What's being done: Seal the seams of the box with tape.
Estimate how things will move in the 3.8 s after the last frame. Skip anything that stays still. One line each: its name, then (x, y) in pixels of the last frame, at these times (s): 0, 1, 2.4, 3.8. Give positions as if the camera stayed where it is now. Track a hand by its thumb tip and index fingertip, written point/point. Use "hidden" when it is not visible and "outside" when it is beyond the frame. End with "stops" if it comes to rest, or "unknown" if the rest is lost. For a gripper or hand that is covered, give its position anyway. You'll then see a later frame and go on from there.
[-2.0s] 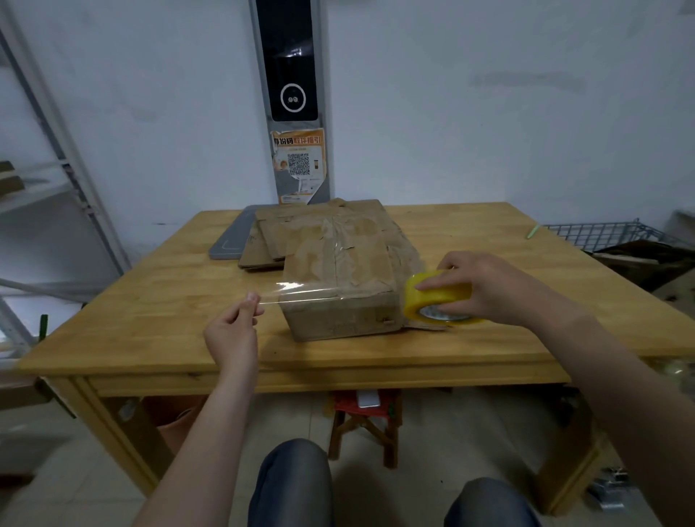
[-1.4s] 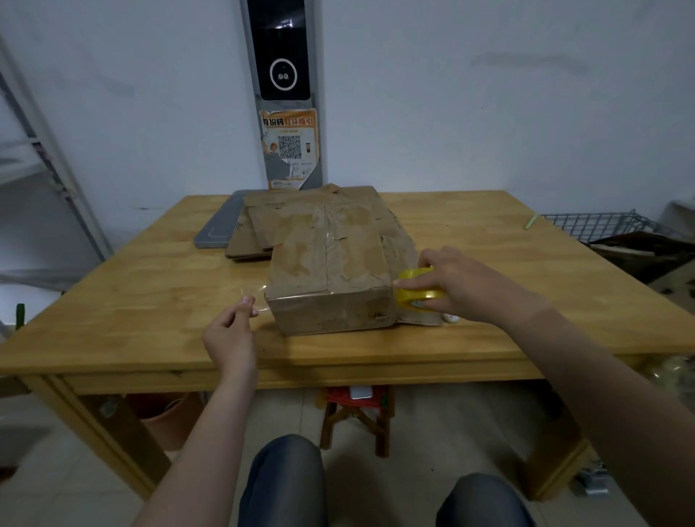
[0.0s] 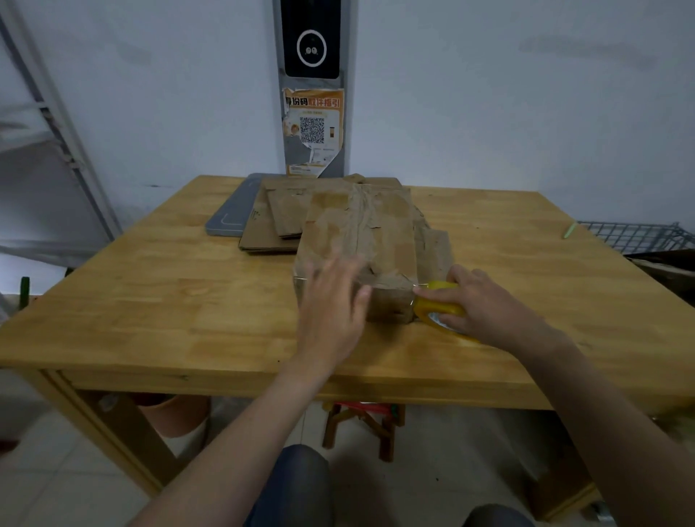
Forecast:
brown cardboard box: (358, 254) (357, 240) (321, 276) (329, 271)
yellowish roll of packing tape: (445, 308) (434, 305) (425, 349) (428, 355)
left hand: (367, 281)/(363, 253) (319, 272)/(296, 245) (381, 293)/(353, 266) (334, 317)/(307, 256)
right hand: (432, 313)/(408, 283) (420, 306)/(397, 275) (403, 353)/(384, 285) (411, 340)/(367, 302)

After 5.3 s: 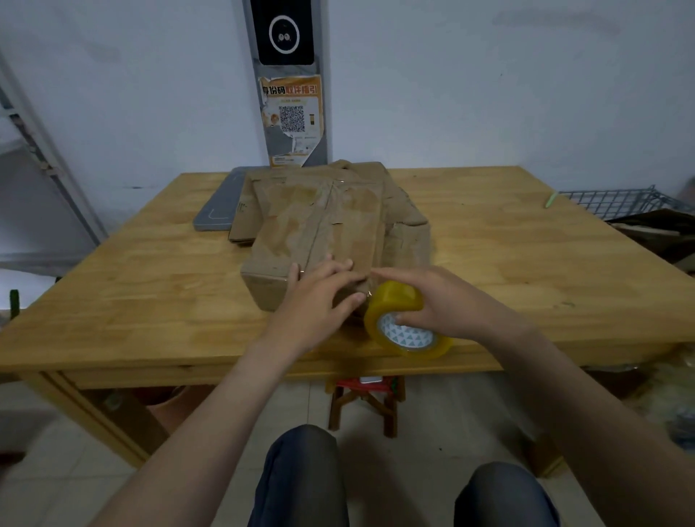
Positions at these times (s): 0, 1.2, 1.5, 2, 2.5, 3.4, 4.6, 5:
yellowish roll of packing tape: (407, 321) (410, 296) (387, 307) (367, 311) (373, 308) (372, 305) (368, 322) (368, 322)
small white oval cutter: hidden hidden (473, 299) (473, 299) (473, 299) (473, 299) hidden (456, 305)
left hand: (360, 290)/(365, 269) (376, 284)/(359, 284) (350, 300)/(336, 296) (329, 293)/(325, 263) (331, 283)/(321, 271) (327, 300)/(325, 264) (339, 289)/(321, 271) (339, 289)/(320, 272)
right hand: (389, 318)/(368, 263) (406, 320)/(394, 288) (380, 330)/(368, 293) (368, 330)/(351, 280) (375, 315)/(348, 279) (371, 314)/(348, 276) (451, 288)/(454, 279) (460, 310)/(449, 299)

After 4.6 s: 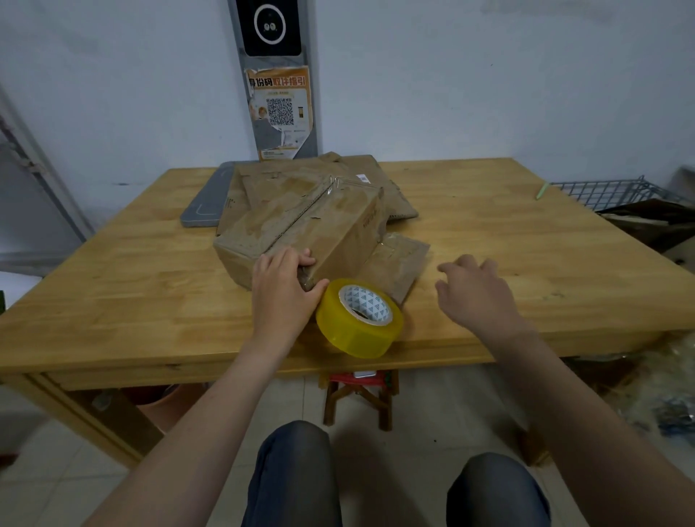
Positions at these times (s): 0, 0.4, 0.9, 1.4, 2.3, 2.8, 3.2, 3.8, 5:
brown cardboard box: (307, 231) (308, 232) (308, 232) (307, 234) (297, 227) (417, 264) (441, 259) (441, 255) (447, 255)
yellowish roll of packing tape: (359, 317) (359, 317) (359, 317) (359, 317) (359, 317) (359, 317) (359, 317) (356, 296) (405, 282)
small white oval cutter: hidden (446, 297) (438, 302) (428, 272) (320, 209) (413, 233) (413, 217) (392, 218) (469, 219)
left hand: (327, 283)/(308, 266) (327, 284)/(308, 267) (327, 284)/(308, 268) (327, 284)/(308, 268) (327, 287)/(309, 272) (358, 281)/(353, 264) (373, 261)/(377, 243) (346, 262)/(330, 276) (395, 256)/(391, 261)
right hand: (440, 281)/(443, 271) (450, 303)/(439, 292) (445, 304)/(434, 295) (423, 269)/(426, 275) (314, 204)/(327, 209) (421, 233)/(416, 247) (413, 214)/(416, 227) (391, 210)/(391, 221) (472, 211)/(475, 215)

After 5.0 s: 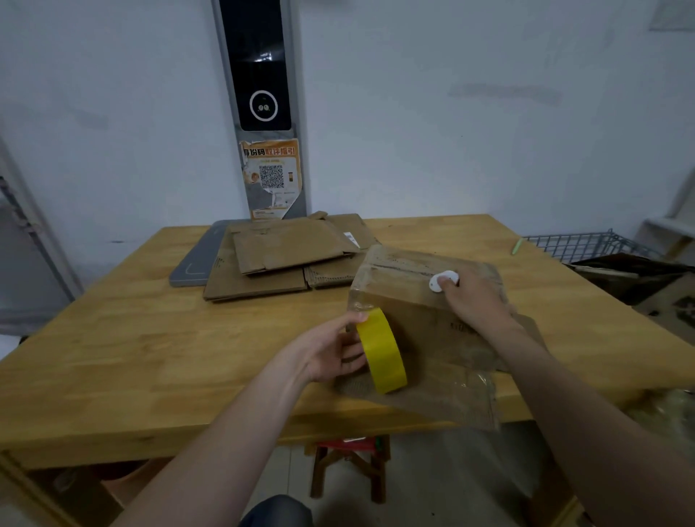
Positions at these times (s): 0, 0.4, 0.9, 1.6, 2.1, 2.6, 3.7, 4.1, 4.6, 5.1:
brown cardboard box: (426, 315) (409, 297) (368, 232) (379, 272) (371, 272) (372, 272) (377, 274) (375, 274) (374, 271) (379, 263)
yellowish roll of packing tape: (379, 350) (334, 309) (335, 179) (355, 280) (338, 278) (327, 268) (312, 274) (309, 277) (284, 294) (311, 329)
small white oval cutter: (443, 281) (458, 247) (446, 225) (395, 216) (399, 194) (401, 182) (375, 245) (370, 246) (382, 265) (415, 281)
left hand: (371, 321)/(370, 324) (340, 278)/(339, 282) (352, 163)/(355, 148) (368, 265)/(366, 208) (363, 240)/(367, 235) (363, 236)/(362, 231) (356, 252)/(361, 252) (359, 249)/(360, 251) (331, 260)/(335, 265) (336, 291)/(329, 284)
right hand: (445, 275)/(449, 278) (463, 241)/(458, 250) (452, 220)/(442, 222) (392, 213)/(393, 214) (400, 191)/(388, 183) (399, 187)/(390, 172) (365, 240)/(376, 240) (358, 236)/(374, 236) (371, 262)/(395, 270) (404, 280)/(413, 289)

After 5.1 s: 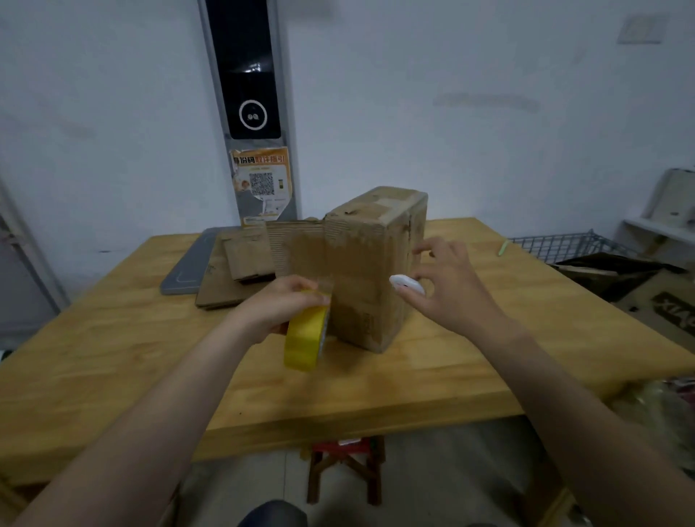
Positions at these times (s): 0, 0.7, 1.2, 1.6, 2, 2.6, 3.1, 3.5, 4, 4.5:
brown cardboard box: (369, 267) (369, 267) (371, 271) (369, 269) (373, 266) (369, 263) (335, 248) (292, 201) (303, 258) (311, 305)
yellowish roll of packing tape: (307, 332) (313, 338) (304, 282) (301, 291) (324, 293) (335, 287) (293, 289) (199, 228) (207, 254) (248, 288)
small white oval cutter: (406, 284) (412, 355) stops
left hand: (330, 296)/(323, 289) (341, 315)/(329, 295) (331, 258)/(321, 234) (312, 253)/(297, 246) (341, 266)/(305, 251) (374, 286)/(336, 262) (330, 277)/(298, 254) (247, 219)/(213, 181) (257, 243)/(227, 211) (275, 278)/(254, 248)
right hand: (395, 284)/(405, 292) (419, 299)/(414, 286) (371, 221)/(372, 215) (345, 251)/(371, 226) (409, 227)/(415, 203) (399, 243)/(426, 229) (365, 272)/(400, 225) (325, 227)/(338, 180) (339, 255)/(336, 216) (337, 309)/(346, 285)

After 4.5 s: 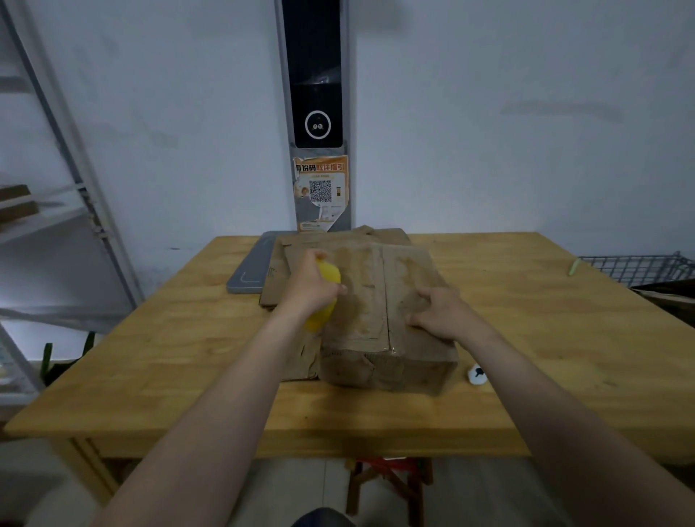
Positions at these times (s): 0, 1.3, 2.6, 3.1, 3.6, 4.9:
brown cardboard box: (382, 315) (406, 340) stops
yellowish roll of packing tape: (320, 293) (365, 337) (448, 398) (442, 379) (512, 379) (491, 366)
left hand: (347, 285)/(327, 254) (400, 298)/(379, 275) (411, 356)/(397, 347) (392, 332)/(391, 338) (321, 300)/(319, 305) (304, 330)/(307, 330)
right hand: (406, 320)/(413, 296) (378, 355)/(386, 329) (435, 400)/(418, 335) (448, 393)/(417, 343) (505, 384)/(480, 348) (482, 372)/(451, 341)

